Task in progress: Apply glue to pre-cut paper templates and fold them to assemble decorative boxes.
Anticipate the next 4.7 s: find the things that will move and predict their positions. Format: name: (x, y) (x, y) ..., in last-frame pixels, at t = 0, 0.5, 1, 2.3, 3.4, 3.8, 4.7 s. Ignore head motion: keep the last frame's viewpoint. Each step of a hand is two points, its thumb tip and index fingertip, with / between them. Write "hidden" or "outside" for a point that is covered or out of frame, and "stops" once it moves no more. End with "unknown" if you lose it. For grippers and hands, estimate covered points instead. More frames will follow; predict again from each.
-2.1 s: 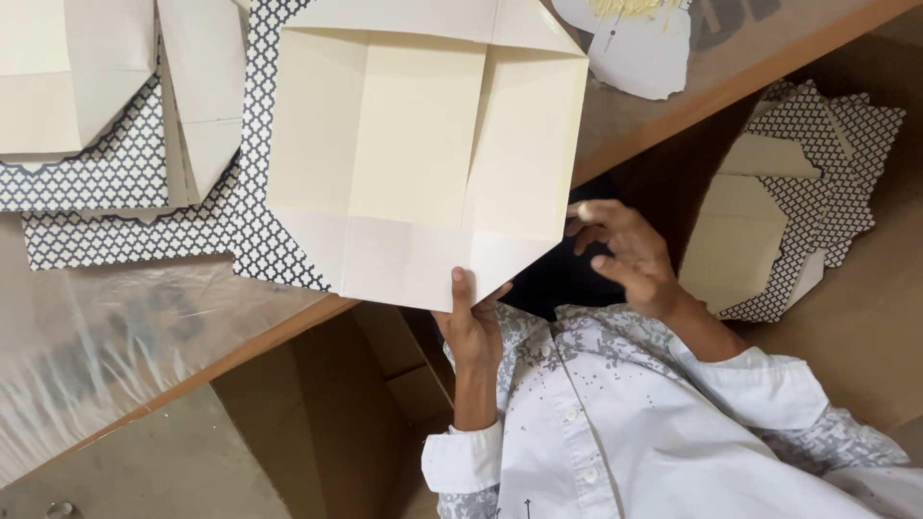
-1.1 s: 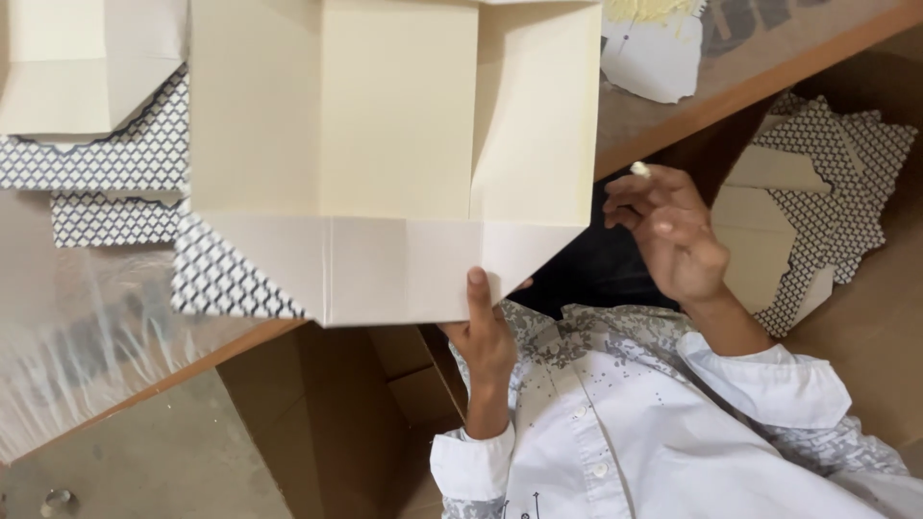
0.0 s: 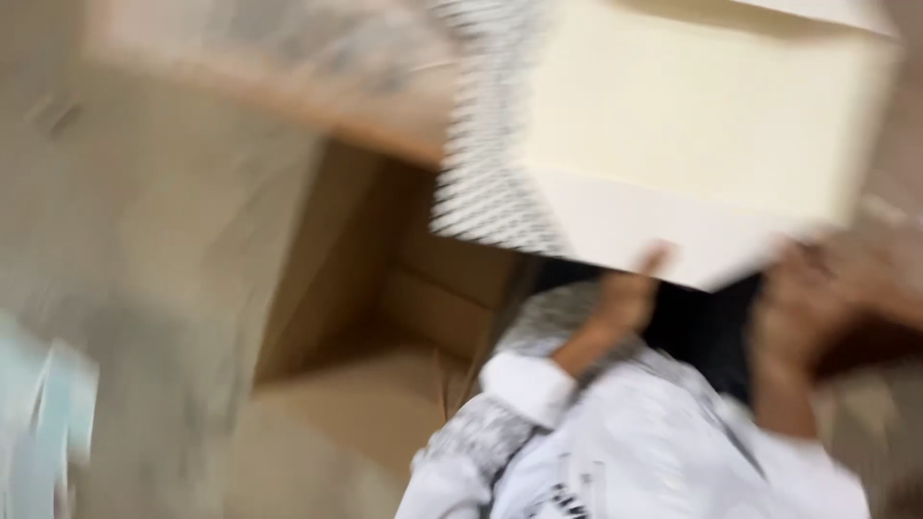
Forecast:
cream box template with black-and-white patterned cover: (671, 104) (600, 86) (610, 89) (617, 79) (616, 79) (622, 75) (627, 73)
left hand: (644, 281)/(661, 255) (639, 239)/(652, 256) (633, 244)/(638, 239) (638, 228)/(646, 229) (640, 228)/(644, 232) (652, 225)/(655, 226) (654, 221)/(665, 228)
right hand: (787, 252)/(812, 247) (783, 262)/(836, 225) (784, 257)/(822, 216) (713, 291)/(717, 260) (735, 288)/(735, 253) (781, 264)/(753, 234) (778, 256)/(803, 212)

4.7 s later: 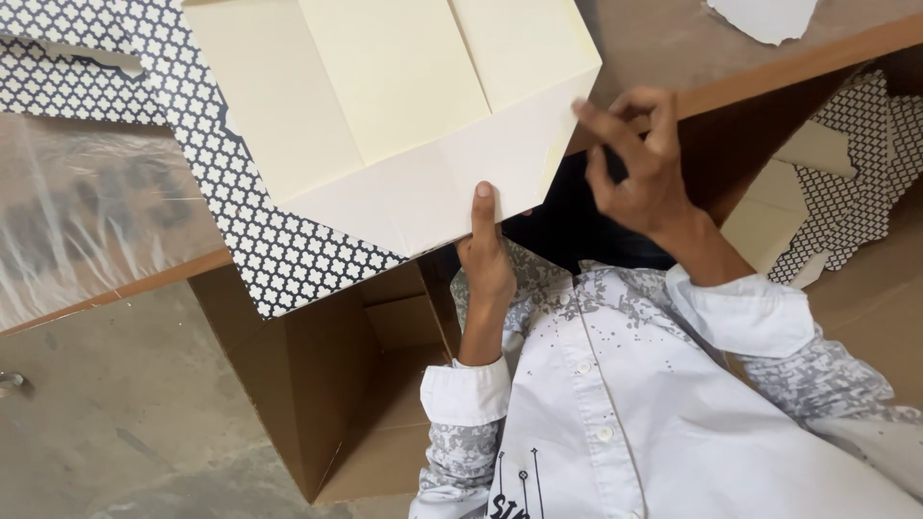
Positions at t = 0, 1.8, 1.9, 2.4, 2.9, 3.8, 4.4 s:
cream box template with black-and-white patterned cover: (378, 69) (365, 183) (365, 183) (361, 172) (363, 155) (386, 113) (408, 84)
left hand: (483, 189)/(505, 181) (292, 369)/(303, 355) (304, 363)/(312, 356) (390, 307)/(398, 289) (412, 298)/(400, 279) (447, 261)/(448, 240) (528, 201)/(502, 192)

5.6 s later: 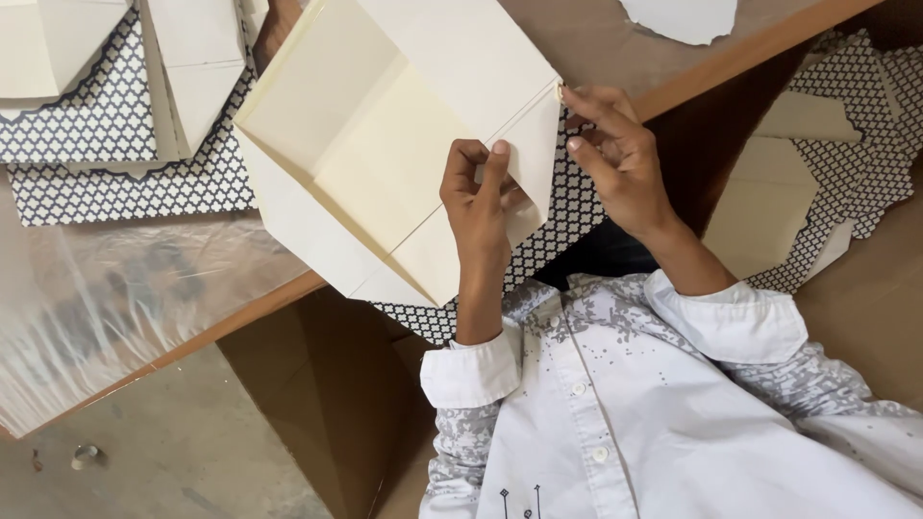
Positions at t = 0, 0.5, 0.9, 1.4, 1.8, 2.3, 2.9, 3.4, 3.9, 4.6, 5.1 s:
cream box template with black-and-white patterned cover: (401, 161) (398, 163) (393, 159) (395, 160) (391, 160) (392, 171) (401, 196) (412, 161) (378, 141) (388, 142) (381, 134)
left hand: (499, 143)/(490, 166) (492, 140)/(486, 161) (484, 137)/(476, 157) (490, 139)/(481, 162) (485, 139)/(475, 160) (469, 136)/(464, 161) (498, 203)/(504, 180) (491, 260)/(516, 246) (440, 285)/(474, 257) (461, 230)/(487, 202) (457, 227)/(488, 205)
right hand: (569, 146)/(560, 96) (570, 158)/(555, 111) (562, 214)/(539, 185) (578, 133)/(560, 91) (575, 179)/(542, 162) (591, 223)/(583, 179) (602, 197)/(626, 133) (586, 178)/(610, 99) (571, 175)/(604, 100) (521, 164)/(543, 80) outside

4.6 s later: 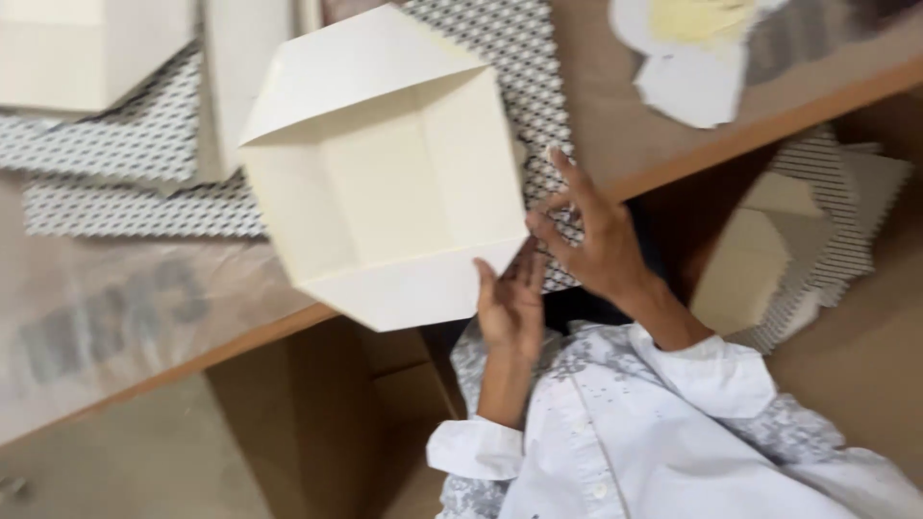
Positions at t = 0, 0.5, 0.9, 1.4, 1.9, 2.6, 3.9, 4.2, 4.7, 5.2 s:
cream box template with black-and-white patterned cover: (404, 170) (396, 162) (393, 164) (398, 158) (395, 154) (392, 145) (406, 152) (405, 150) (401, 147) (395, 146)
left hand: (474, 262)/(498, 236) (468, 258)/(497, 239) (464, 257)/(494, 238) (470, 253)/(499, 237) (469, 251)/(497, 234) (469, 243)/(495, 234) (478, 247)/(497, 233) (474, 248)/(493, 232) (465, 250)/(478, 232) (462, 251)/(476, 234)
right hand: (544, 206)/(574, 133) (692, 19)/outside (708, 41)/outside (690, 45)/(735, 3) (759, 19)/(748, 1) (746, 68)/(729, 31) (535, 98)/(503, 65) (541, 123)/(507, 102) (552, 181)/(510, 159) (548, 207)/(503, 200)

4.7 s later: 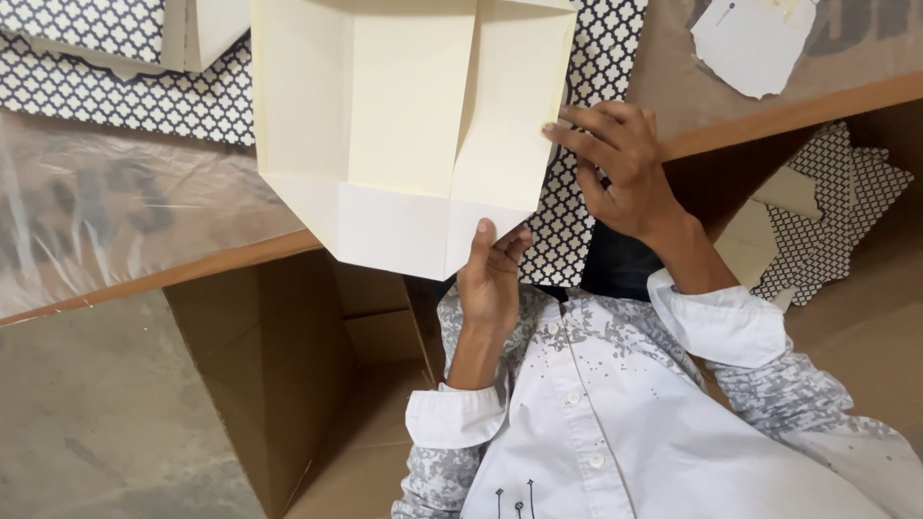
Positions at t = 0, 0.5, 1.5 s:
cream box template with black-and-white patterned cover: (425, 98) (419, 96) (407, 105)
right hand: (589, 161)/(551, 129) (580, 189)/(537, 174) (592, 76)/(566, 36)

